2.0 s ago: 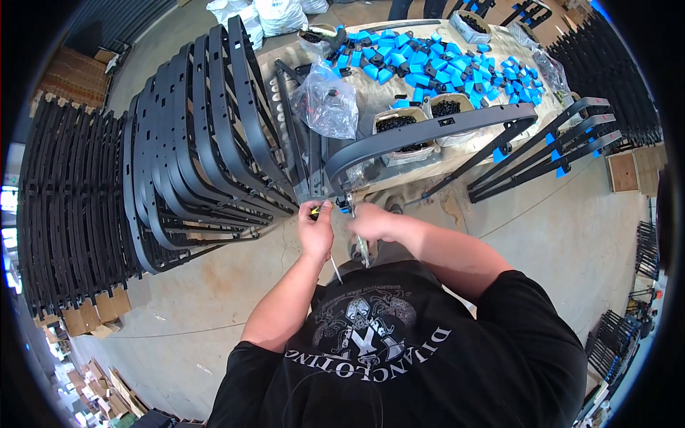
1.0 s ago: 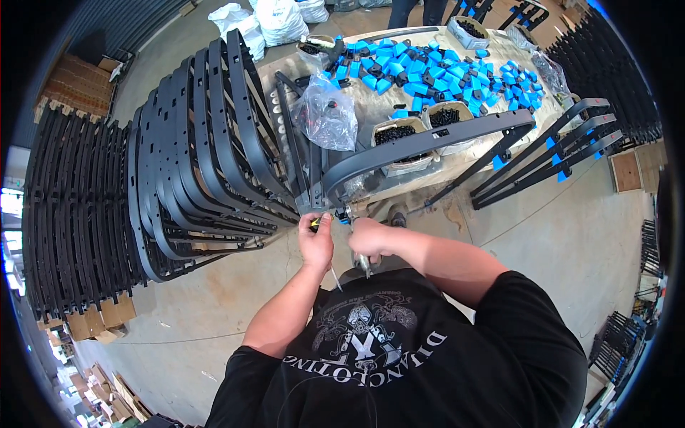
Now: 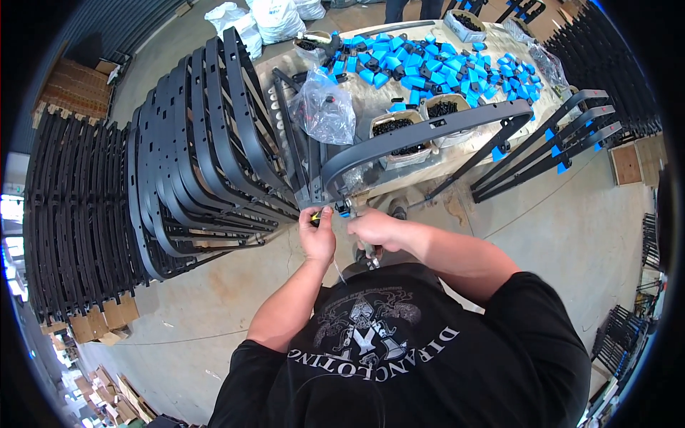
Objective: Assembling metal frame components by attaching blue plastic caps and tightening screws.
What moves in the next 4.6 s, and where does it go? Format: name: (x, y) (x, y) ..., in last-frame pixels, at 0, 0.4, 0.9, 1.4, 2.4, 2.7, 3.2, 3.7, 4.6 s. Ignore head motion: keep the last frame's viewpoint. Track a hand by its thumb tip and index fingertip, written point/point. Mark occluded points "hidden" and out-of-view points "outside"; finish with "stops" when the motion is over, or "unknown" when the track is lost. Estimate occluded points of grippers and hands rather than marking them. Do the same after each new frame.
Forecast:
yellow and black T-handle screwdriver: (316, 218) (317, 216) (316, 218) (314, 218) (290, 226) (408, 203) (510, 170) (505, 145) (505, 146)
silver ratchet wrench: (365, 241) (362, 238) (362, 237) (364, 238) (412, 215) (427, 240) (470, 172) (490, 181) (488, 151)
left hand: (327, 209)/(323, 212) (329, 208)/(324, 211) (327, 209)/(323, 211) (324, 211)/(314, 209) (314, 215)/(307, 224) (410, 221)/(408, 213) (477, 169)/(476, 168) (499, 162)/(485, 155) (506, 164)/(501, 170)
right hand: (348, 232)/(354, 239) (355, 239)/(360, 240) (352, 231)/(363, 224) (354, 253)/(363, 230) (407, 225)/(405, 218) (415, 214)/(407, 203) (507, 173)/(497, 168) (510, 140)/(502, 144) (509, 135)/(502, 148)

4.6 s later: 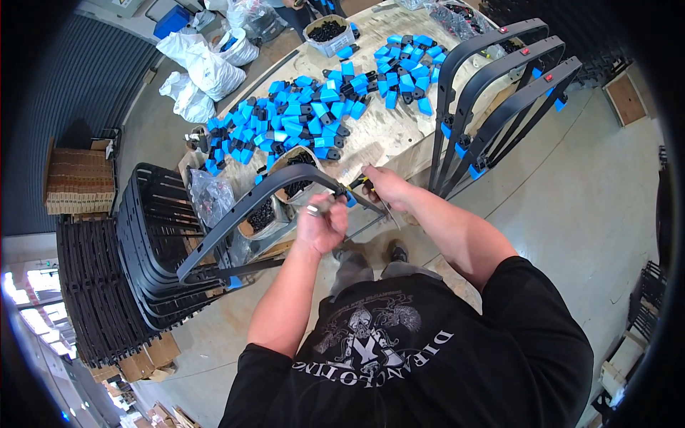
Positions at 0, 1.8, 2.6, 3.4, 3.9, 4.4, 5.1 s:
yellow and black T-handle screwdriver: (364, 180) (366, 175) (369, 175) (365, 176) (367, 174) (413, 179) (252, 208)
silver ratchet wrench: (324, 204) (356, 228) (353, 223) (355, 224) (292, 238) (261, 236) (259, 225)
left hand: (352, 210)/(357, 214) (361, 220)/(359, 222) (353, 210)/(356, 216) (364, 215)/(354, 213) (303, 235)/(303, 235) (268, 243)/(257, 234) (256, 290)/(249, 285)
right hand: (364, 165)/(363, 182) (353, 178)/(371, 186) (353, 181)/(372, 185) (364, 206)/(376, 196) (356, 190)/(377, 175) (394, 189)/(413, 186) (302, 235)/(317, 224)

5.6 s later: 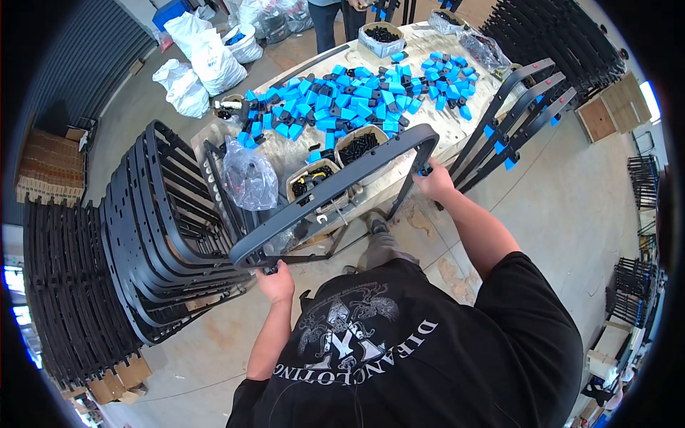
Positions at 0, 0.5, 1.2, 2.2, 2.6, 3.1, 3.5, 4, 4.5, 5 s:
black metal frame with blue caps: (336, 184) (335, 190) (336, 200) (340, 189) (333, 180) (335, 184) (318, 193) (312, 206) (335, 187) (335, 187)
clear plastic bag of small parts: (249, 178) (249, 178) (249, 178) (249, 178) (249, 178) (249, 178) (249, 178) (249, 178) (252, 176) (232, 176)
left hand: (277, 260)/(264, 261) (281, 268)/(281, 272) (286, 267)/(271, 268) (286, 267)/(276, 259) (287, 263)/(275, 255) (290, 264)/(279, 256) (290, 267)/(274, 261) (227, 202)/(230, 196) (254, 176)/(252, 173) (227, 178)/(227, 177)
right hand: (417, 177)/(426, 169) (419, 181)/(424, 183) (425, 187)/(429, 180) (414, 183)/(413, 171) (415, 189)/(415, 168) (425, 177)/(428, 157) (285, 91)/(288, 77) (300, 168)/(303, 159) (294, 173)/(301, 171) (293, 169)/(300, 163)

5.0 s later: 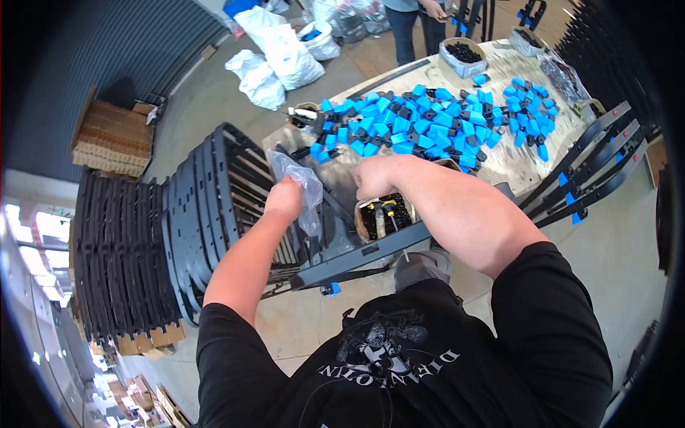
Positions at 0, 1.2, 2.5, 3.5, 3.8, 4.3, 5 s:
black metal frame with blue caps: (391, 245) (391, 245) (391, 245) (391, 245) (395, 252) (431, 291) (650, 247)
clear plastic bag of small parts: (301, 189) (325, 200) stops
small red plastic insert: hidden (372, 247) (363, 245) (370, 244) (379, 249) (401, 283) (628, 234)
left hand: (296, 192)/(295, 191) (367, 256)/(362, 247) (365, 256)/(363, 242) (351, 273)/(338, 242) (323, 278)/(312, 279) (345, 285)/(332, 295) (597, 263)/(594, 255)
right hand: (363, 199)/(370, 192) (363, 187)/(372, 179) (359, 186)/(367, 176) (371, 183)/(383, 176) (368, 201)/(377, 189) (433, 240)/(439, 215) unknown

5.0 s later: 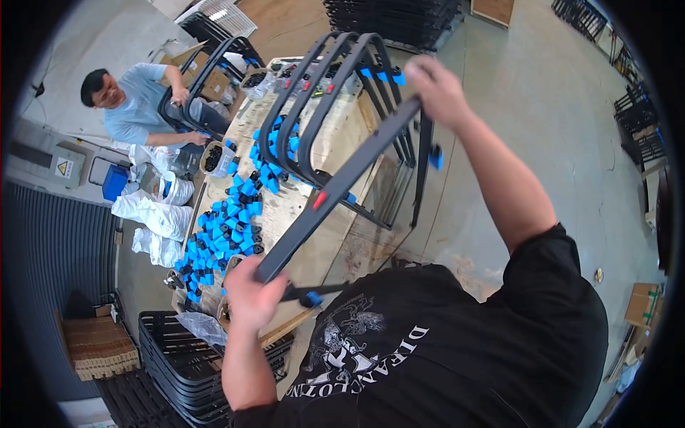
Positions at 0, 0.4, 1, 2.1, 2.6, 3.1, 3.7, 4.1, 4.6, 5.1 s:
black metal frame with blue caps: (342, 182) (383, 100) (357, 85) (342, 138) stops
black U-shaped metal frame: (166, 404) (166, 404) (166, 404) (166, 404) (166, 404) (166, 404) (169, 405) (168, 410) outside outside
clear plastic bag of small parts: (203, 326) (203, 326) (203, 326) (203, 326) (208, 329) (210, 312) stops
small red plastic insert: (320, 200) (377, 106) (353, 94) hidden hidden hidden hidden hidden hidden hidden
left hand: (284, 275)/(273, 274) (362, 173)/(357, 175) (332, 179)/(313, 168) (351, 385)/(351, 384) (337, 396)/(337, 394) (303, 393)/(307, 393) (186, 420)/(189, 422) (188, 424)/(193, 423) outside outside
right hand: (412, 72)/(414, 74) (491, 170)/(491, 173) (484, 253)/(487, 258) (225, 331)/(223, 317) (203, 316)/(205, 309) (204, 305)/(208, 288) (237, 276)/(236, 267) (266, 338)/(262, 332) (282, 348)/(283, 342) (266, 367)/(262, 360)

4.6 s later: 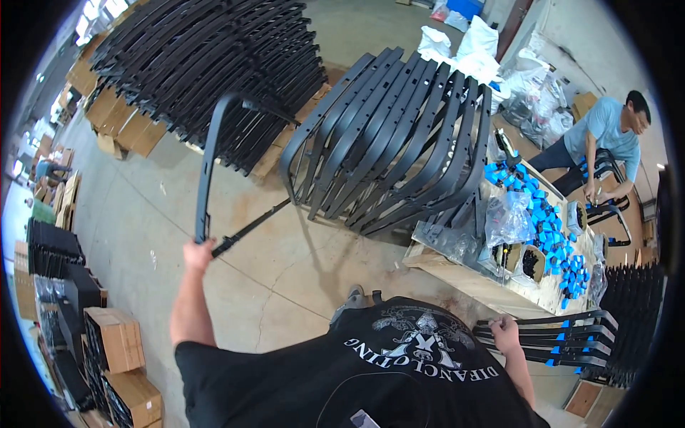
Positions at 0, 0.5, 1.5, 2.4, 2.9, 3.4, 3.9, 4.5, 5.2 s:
black U-shaped metal frame: (209, 166) (247, 265) (292, 363) (486, 329) (524, 270) (525, 262) (525, 269) (518, 274) (520, 265)
left hand: (215, 237)/(209, 241) (301, 327)/(298, 334) (335, 395)/(324, 393) (425, 311)/(413, 325) (502, 232)/(492, 243) (508, 225)/(499, 234) (508, 229)/(498, 237) (504, 227)/(498, 234) (504, 224)/(497, 232)
right hand: (492, 326)/(495, 325) (472, 308)/(474, 298) (366, 323)/(353, 315) (537, 339)/(546, 332) (562, 303)/(567, 299) (542, 309)/(545, 309) (516, 265)/(519, 258) (524, 263)/(523, 259) (529, 267)/(528, 263)

